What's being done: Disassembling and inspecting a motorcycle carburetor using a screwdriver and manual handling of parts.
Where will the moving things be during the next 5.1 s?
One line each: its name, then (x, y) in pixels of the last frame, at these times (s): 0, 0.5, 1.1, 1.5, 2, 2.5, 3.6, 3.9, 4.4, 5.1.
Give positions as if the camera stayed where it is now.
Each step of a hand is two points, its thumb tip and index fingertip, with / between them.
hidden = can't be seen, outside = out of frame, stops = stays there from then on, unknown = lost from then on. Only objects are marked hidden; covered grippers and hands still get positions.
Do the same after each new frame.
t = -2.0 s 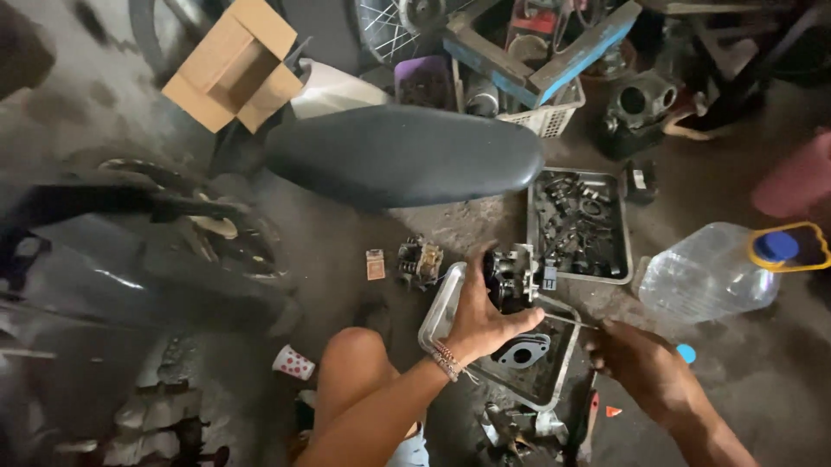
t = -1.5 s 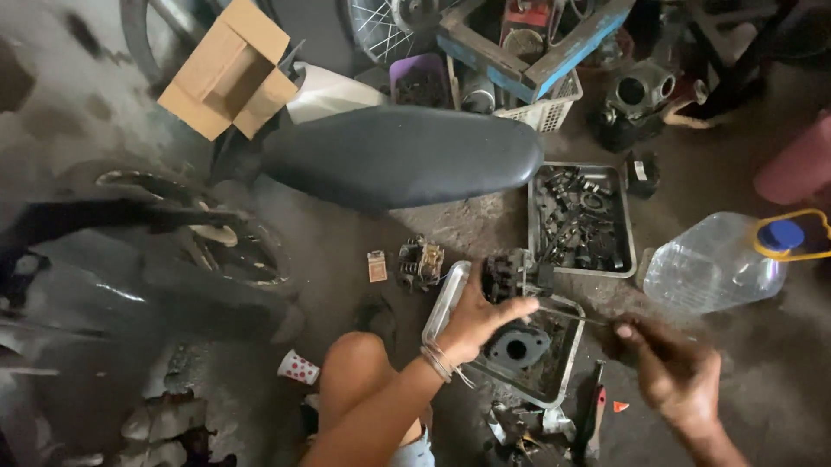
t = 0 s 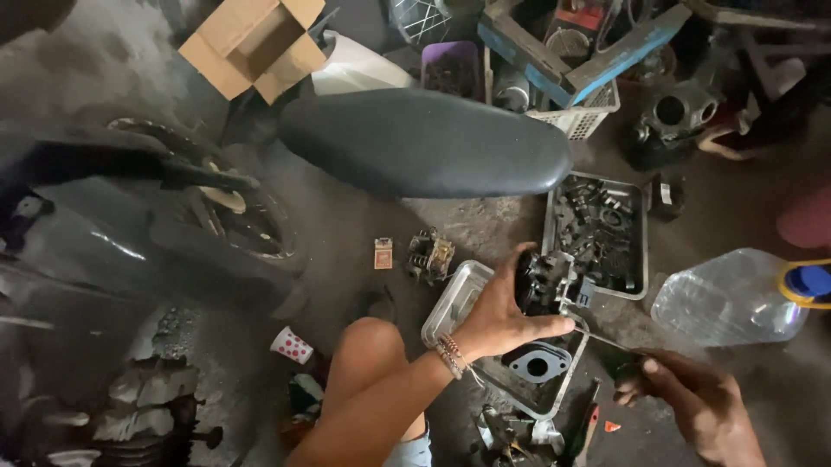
metal carburetor body with intake pipe: (548, 284) (538, 300) (556, 284) (564, 294) (540, 313) (544, 286) (551, 292) (553, 291) (542, 299) (541, 277)
black rubber flange adapter: (538, 362) (531, 349) (535, 359) (539, 363) (519, 352) (523, 359) (532, 369) (542, 368) (518, 350) (519, 356)
thin metal hand tool: (608, 341) (613, 343) (605, 352) (609, 359) (602, 349) (591, 354) (589, 353) (602, 353) (607, 341) (577, 351)
left hand: (563, 312)/(541, 255) (555, 315)/(542, 289) (568, 334)/(554, 246) (571, 346)/(559, 252) (537, 318)/(548, 320) (553, 334)/(539, 241) (559, 345)/(550, 252) (568, 340)/(553, 259) (543, 310)/(540, 284) (548, 329)/(538, 231)
right hand: (672, 368)/(671, 353) (656, 365)/(656, 351) (659, 377)/(631, 349) (664, 386)/(641, 378) (651, 385)/(644, 363) (643, 384)/(612, 382) (643, 366)/(618, 362) (652, 373)/(634, 367) (646, 369)/(643, 351) (624, 383)/(587, 379)

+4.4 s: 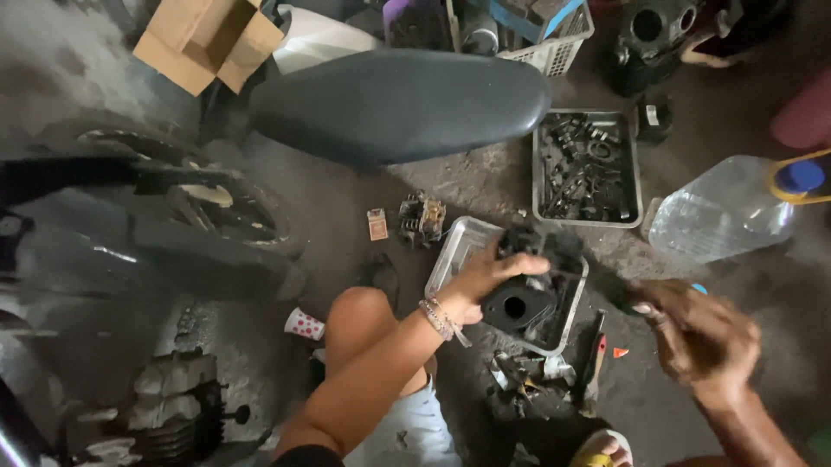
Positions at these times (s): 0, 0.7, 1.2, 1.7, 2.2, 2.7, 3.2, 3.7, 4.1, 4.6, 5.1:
metal carburetor body with intake pipe: (534, 252) (524, 229) (532, 249) (530, 216) (562, 203) (560, 206) (546, 231) (538, 236) (549, 235) (541, 230) (541, 232)
black rubber flange adapter: (515, 305) (510, 311) (518, 309) (524, 284) (598, 275) (603, 276) (589, 272) (586, 262) (595, 263) (600, 262) (608, 262)
thin metal hand tool: (604, 284) (576, 297) (593, 294) (646, 258) (641, 211) (611, 216) (598, 213) (588, 220) (592, 224) (590, 218) (592, 216)
left hand: (533, 262)/(532, 237) (536, 281)/(515, 183) (541, 270)/(536, 231) (527, 250)/(515, 204) (564, 210)/(534, 194) (574, 221)/(535, 183) (572, 197)/(540, 201) (570, 191)/(531, 194) (576, 196)/(533, 201) (546, 215)/(547, 214) (559, 239)/(535, 228)
right hand: (645, 306)/(641, 289) (625, 323)/(589, 323) (642, 320)/(632, 303) (690, 288)/(681, 257) (566, 285)/(606, 225) (555, 277)/(598, 232) (570, 282)/(589, 233) (556, 280)/(592, 221) (570, 282)/(584, 236) (576, 281)/(593, 242) (590, 281)/(601, 242)

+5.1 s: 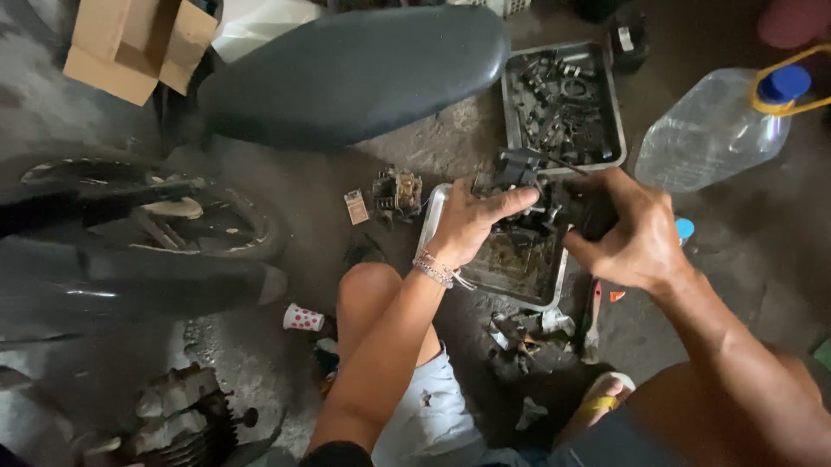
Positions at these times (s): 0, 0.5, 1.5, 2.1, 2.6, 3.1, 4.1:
metal carburetor body with intake pipe: (517, 192) (519, 198) (522, 205) (535, 207) (501, 202) (466, 146) (527, 174)
black rubber flange adapter: (590, 210) (575, 216) (579, 220) (606, 209) (632, 210) (525, 247) hidden
thin metal hand tool: (566, 165) (552, 166) (567, 185) (569, 176) (605, 176) (561, 251) hidden
left hand: (534, 197)/(512, 188) (542, 187)/(533, 185) (540, 187)/(523, 190) (525, 181)/(524, 187) (485, 169)/(480, 175) (427, 145)/(437, 133) (496, 158)/(497, 152)
right hand: (574, 234)/(580, 191) (556, 243)/(570, 194) (549, 248)/(563, 205) (594, 212)/(587, 169) (649, 194)/(604, 156) (514, 257)/(537, 242) (578, 227)/(604, 139)

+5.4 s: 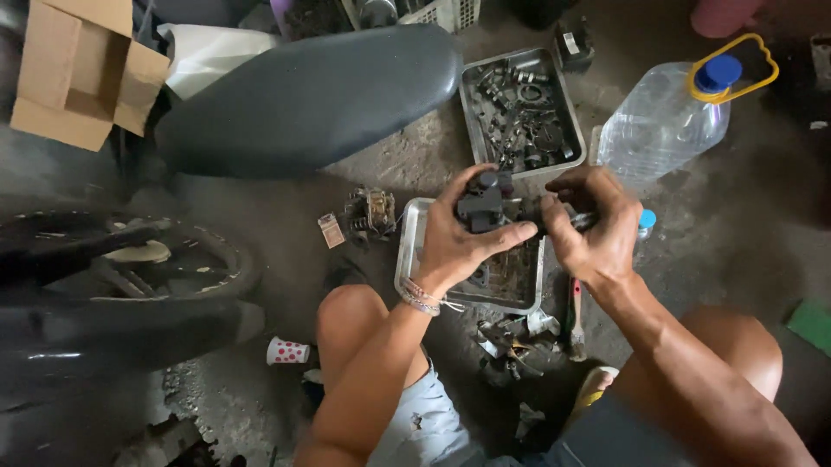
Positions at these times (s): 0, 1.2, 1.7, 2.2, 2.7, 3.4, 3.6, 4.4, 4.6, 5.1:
metal carburetor body with intake pipe: (500, 208) (479, 207) (474, 210) (481, 197) (474, 182) (438, 181) (442, 186) (453, 170) (459, 176) (485, 179)
left hand: (531, 237)/(498, 170) (476, 166)/(437, 159) (486, 172)/(437, 170) (456, 174)/(451, 168) (436, 161)/(457, 168) (411, 169)/(411, 157) (407, 177)/(399, 157) (418, 160)/(398, 158) (436, 152)/(404, 153) (492, 198)/(441, 153)
right hand: (545, 202)/(551, 189) (510, 212)/(502, 180) (489, 224)/(490, 195) (532, 201)/(545, 160) (582, 191)/(585, 172) (532, 280)/(538, 270) (539, 284)/(545, 275) (496, 250)/(493, 246) (494, 246)/(494, 239) (602, 173)/(589, 172)

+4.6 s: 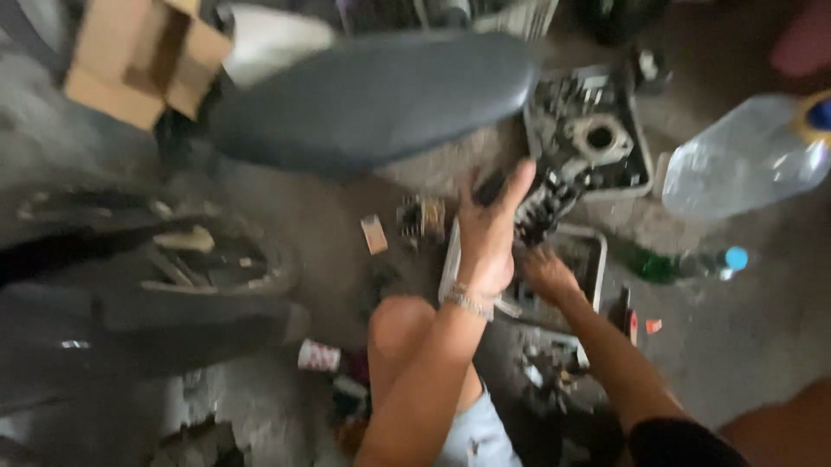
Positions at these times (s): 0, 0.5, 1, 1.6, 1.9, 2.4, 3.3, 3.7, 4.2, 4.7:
metal carburetor body with intake pipe: (548, 192) (579, 199) (585, 193) (554, 189) (558, 181) (580, 201) (563, 199) (538, 185) (526, 205) (525, 200)
thin metal hand tool: hidden (676, 196) (624, 240) (620, 223) (624, 243) (650, 244) (620, 266) (599, 248) (571, 257) (581, 259)
left hand: (538, 165)/(481, 161) (593, 220)/(526, 165) (574, 187)/(510, 149) (510, 163)/(562, 154) (514, 170)/(559, 151) (542, 178)/(587, 173) (533, 188)/(541, 171) (556, 189)/(535, 180) (553, 200)/(507, 193) (570, 215)/(492, 156)
right hand: (530, 266)/(531, 258) (680, 205)/(662, 202) (623, 211)/(622, 229) (579, 277)/(597, 241) (642, 270)/(638, 232) (678, 248)/(696, 236) (650, 302)/(682, 301) (657, 276)/(651, 256) (631, 297)/(602, 269) (616, 290)/(605, 273)

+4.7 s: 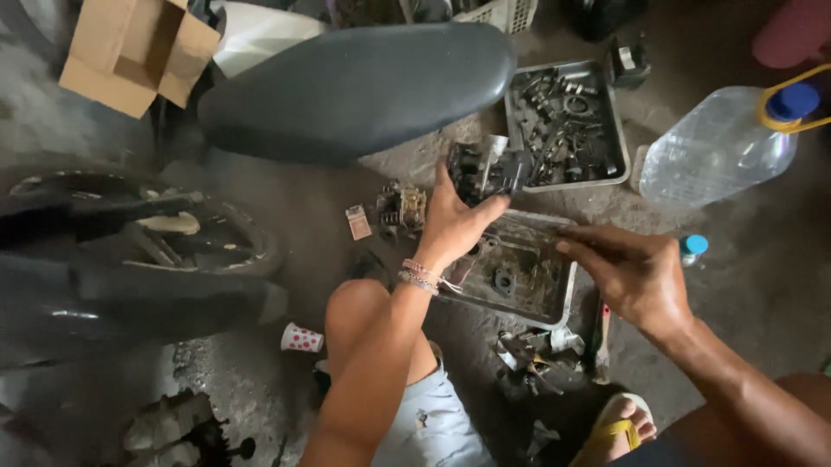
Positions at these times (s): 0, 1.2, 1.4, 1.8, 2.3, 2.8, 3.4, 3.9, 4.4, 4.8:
metal carburetor body with intake pipe: (483, 174) (479, 172) (482, 175) (490, 176) (484, 168) (468, 178) (492, 197) (483, 174) (464, 190) (483, 183)
thin metal hand tool: (535, 231) (539, 257) (542, 259) (542, 262) (541, 241) (549, 250) (538, 249) (543, 241) (541, 267) (537, 261)
left hand: (518, 185)/(457, 135) (505, 203)/(444, 131) (506, 205)/(446, 135) (508, 206)/(466, 144) (506, 195)/(444, 127) (495, 205)/(417, 148) (518, 206)/(462, 177) (513, 187)/(436, 142) (494, 222)/(407, 157) (505, 217)/(448, 156)
right hand: (564, 258)/(556, 243) (595, 270)/(552, 298) (588, 277)/(573, 308) (577, 297)/(569, 299) (596, 250)/(564, 257) (607, 248)/(564, 271) (583, 272)/(570, 251) (583, 257)/(557, 257) (586, 292)/(553, 298) (577, 297)/(559, 293)

